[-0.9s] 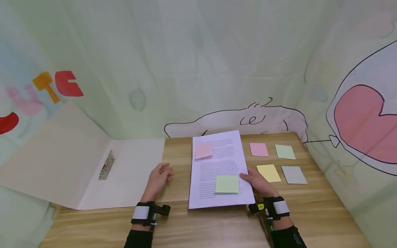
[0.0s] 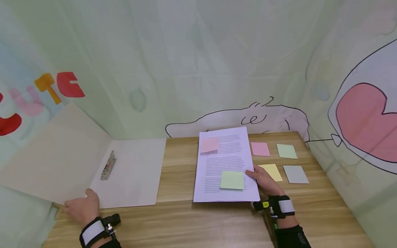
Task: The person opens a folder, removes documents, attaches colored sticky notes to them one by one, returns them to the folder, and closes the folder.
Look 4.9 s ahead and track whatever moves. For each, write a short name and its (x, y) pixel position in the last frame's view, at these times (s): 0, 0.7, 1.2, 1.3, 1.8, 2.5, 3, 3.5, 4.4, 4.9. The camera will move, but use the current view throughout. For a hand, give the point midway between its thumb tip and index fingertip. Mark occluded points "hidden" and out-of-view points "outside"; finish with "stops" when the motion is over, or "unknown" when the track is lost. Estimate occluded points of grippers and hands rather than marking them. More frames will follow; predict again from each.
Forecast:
white folder with metal clip: (99, 167) (99, 167) (104, 166) (107, 166) (120, 167) (141, 167) (154, 167) (173, 169) (185, 169) (186, 170)
left hand: (71, 196) (65, 194) (74, 195) (76, 196) (95, 198) (118, 197) (136, 201) (154, 201) (168, 202) (170, 204)

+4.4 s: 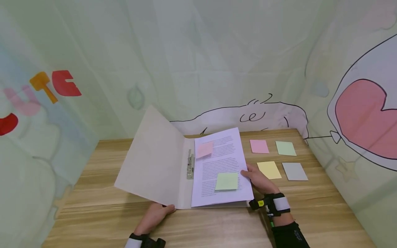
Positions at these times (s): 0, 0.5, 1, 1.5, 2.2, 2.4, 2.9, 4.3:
left hand: (167, 201) (169, 203) (170, 203) (171, 200) (193, 192) (194, 172) (189, 154) (183, 157)
right hand: (230, 166) (228, 166) (228, 168) (233, 169) (227, 179) stops

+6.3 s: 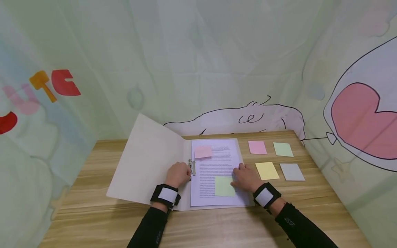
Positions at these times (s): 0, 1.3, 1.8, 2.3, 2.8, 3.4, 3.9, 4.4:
white folder with metal clip: (184, 170) (184, 170) (184, 170) (184, 170) (184, 170) (188, 168) (210, 164) (218, 165)
left hand: (182, 177) (188, 181) (188, 206) (162, 215) (163, 191) (180, 185) (193, 189) (196, 190)

